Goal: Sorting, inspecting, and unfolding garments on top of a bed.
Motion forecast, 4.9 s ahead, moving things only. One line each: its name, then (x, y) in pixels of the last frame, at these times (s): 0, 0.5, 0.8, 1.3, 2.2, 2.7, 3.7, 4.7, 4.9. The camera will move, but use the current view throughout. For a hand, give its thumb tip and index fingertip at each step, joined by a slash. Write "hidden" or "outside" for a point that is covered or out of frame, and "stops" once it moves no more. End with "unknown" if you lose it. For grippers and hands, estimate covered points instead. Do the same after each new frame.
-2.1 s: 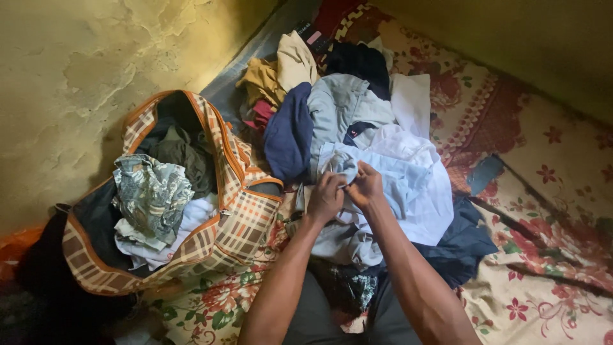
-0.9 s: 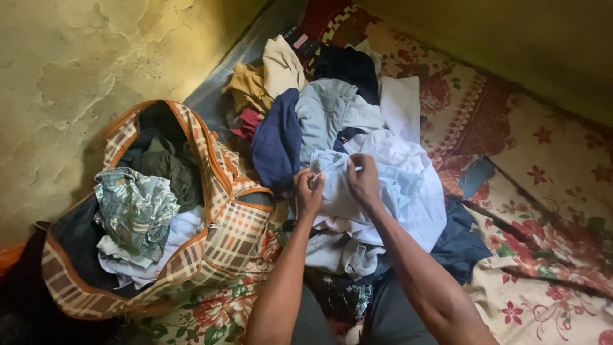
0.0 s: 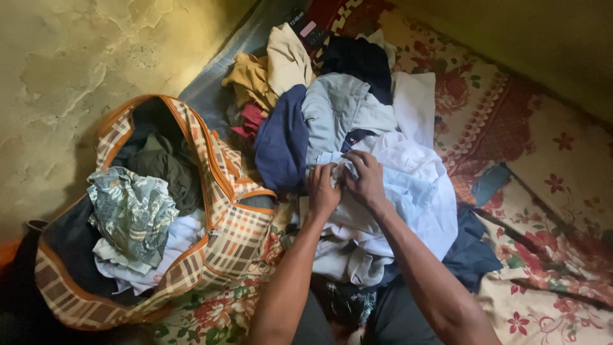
light blue garment: (369, 192) (361, 195) (363, 203) (366, 204) (237, 232) (150, 220) (158, 256) (199, 236) (189, 256)
left hand: (342, 180)/(335, 166) (328, 192)/(311, 184) (326, 198)/(328, 192) (343, 215)/(340, 198) (186, 218)/(189, 199) (201, 295)/(193, 280) (190, 292)/(189, 284) (198, 289)/(189, 278) (202, 281)/(197, 258)
right hand: (345, 165)/(349, 155) (392, 194)/(405, 183) (387, 209)/(413, 194) (393, 199)/(418, 180) (228, 226)/(216, 206) (164, 216)/(152, 209) (178, 270)/(144, 264) (186, 275)/(169, 275) (207, 252)/(192, 248)

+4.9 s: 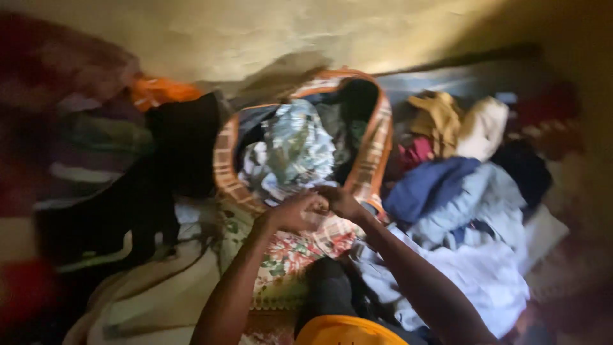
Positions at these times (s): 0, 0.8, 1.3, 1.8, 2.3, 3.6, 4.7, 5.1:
white shirt with red JADOF COLLEGE lettering: (469, 278) (469, 278) (467, 305) (484, 300) (491, 264) (476, 228) (521, 263) (503, 270)
left hand: (318, 230)/(325, 210) (505, 245)/(505, 234) (479, 295)/(479, 278) (534, 298)/(527, 296) (561, 242)/(551, 250) (544, 192)/(566, 198) (572, 282)/(584, 268) (587, 279)/(591, 260)
right hand: (321, 206)/(312, 193) (554, 257)/(546, 243) (519, 302)/(543, 296) (550, 280)/(543, 275) (577, 305)/outside (590, 284)/(598, 271) outside (590, 301)/outside

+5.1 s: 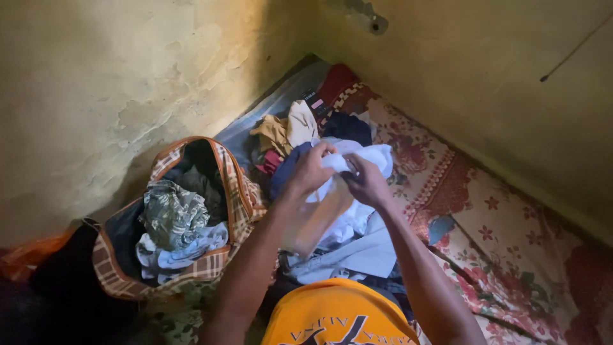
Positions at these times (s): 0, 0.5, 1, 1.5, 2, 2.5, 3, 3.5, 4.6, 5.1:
white shirt with red JADOF COLLEGE lettering: (340, 192) (354, 184) (333, 185) (335, 185) (332, 175) (348, 179) (349, 184) (336, 182) (355, 183) (375, 188)
left hand: (333, 164)/(330, 152) (314, 171)/(315, 165) (317, 137)/(326, 133) (297, 158)/(290, 150) (276, 153)/(271, 150) (318, 146)/(322, 141) (300, 156)/(305, 152) (299, 157)/(306, 153) (338, 194)/(321, 163) (335, 178)/(343, 178)
right hand: (339, 174)/(344, 152) (403, 136)/(388, 136) (344, 166)/(360, 129) (385, 129)/(383, 138) (402, 120)/(395, 134) (327, 165)/(328, 154) (316, 173)/(313, 161) (331, 178)/(334, 162) (386, 150)/(372, 144) (427, 149)/(420, 149)

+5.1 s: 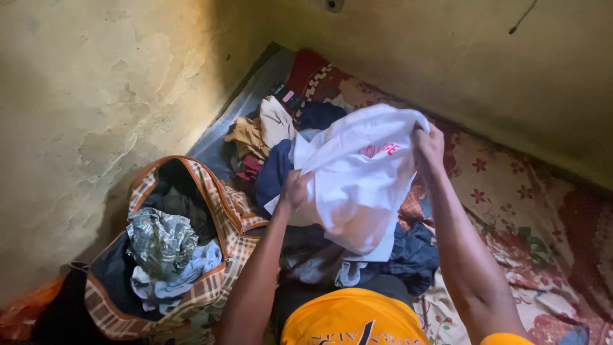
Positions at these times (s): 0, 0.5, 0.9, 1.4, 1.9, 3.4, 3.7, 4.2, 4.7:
white shirt with red JADOF COLLEGE lettering: (359, 177) (323, 209) (322, 185) (326, 193) (326, 176) (333, 231) (327, 245) (337, 275) (367, 273)
left hand: (317, 174)/(325, 172) (274, 181)/(278, 177) (255, 145)/(253, 137) (284, 209)/(283, 211) (266, 193)/(272, 186) (261, 260)/(279, 245) (291, 279)/(301, 279) (275, 294)/(300, 284) (310, 303)/(324, 290)
right hand: (406, 129)/(399, 129) (374, 166)/(374, 168) (375, 133)/(380, 125) (367, 209)/(372, 216) (393, 172)/(380, 172) (410, 244)/(386, 227) (391, 254)/(382, 241) (398, 307)/(379, 287) (454, 322)/(412, 299)

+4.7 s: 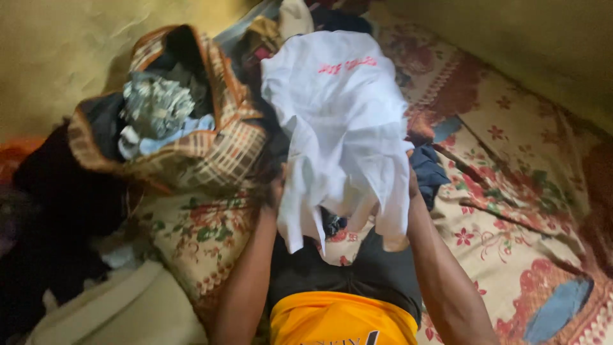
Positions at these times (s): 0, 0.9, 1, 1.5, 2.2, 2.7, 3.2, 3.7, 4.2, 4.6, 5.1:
white shirt with red JADOF COLLEGE lettering: (340, 134) (353, 119) (354, 123) (339, 123) (330, 108) (326, 106) (329, 101) (332, 100) (331, 104) (330, 100) (326, 97)
left hand: (288, 170)/(302, 167) (325, 157)/(313, 148) (339, 157)/(329, 148) (290, 118)/(286, 112) (268, 80)/(266, 88) (262, 92)/(264, 95) (258, 76)/(259, 84) (260, 70)/(256, 81) (261, 98)/(258, 102) (247, 71)/(245, 83) (250, 88)/(252, 88)
right hand: (406, 156)/(374, 147) (420, 174)/(421, 167) (398, 154)/(402, 147) (344, 119)/(347, 113) (285, 92)/(285, 79) (293, 101)/(289, 92) (273, 92)/(269, 111) (281, 78)/(271, 84) (286, 84)/(279, 91) (272, 95)/(263, 106) (264, 72)/(253, 77)

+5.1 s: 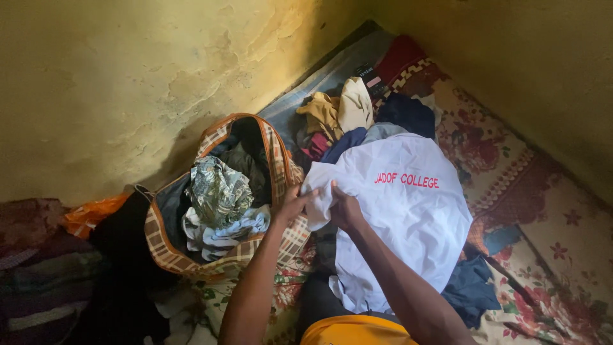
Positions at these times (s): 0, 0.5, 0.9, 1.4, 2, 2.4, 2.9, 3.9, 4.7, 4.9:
left hand: (316, 192)/(316, 186) (294, 171)/(292, 172) (307, 202)/(305, 195) (296, 200)/(297, 198) (284, 211)/(284, 205) (271, 175)/(272, 179) (370, 180)/(370, 170) (356, 181)/(358, 177) (366, 183)/(368, 178) (348, 189)/(344, 184)
right hand: (334, 181)/(320, 181) (318, 192)/(304, 196) (325, 185)/(318, 191) (317, 197)/(309, 191) (325, 186)/(317, 193) (313, 215)/(317, 207) (408, 179)/(411, 168) (452, 207)/(456, 206) (375, 207)/(382, 186) (370, 209)/(378, 181)

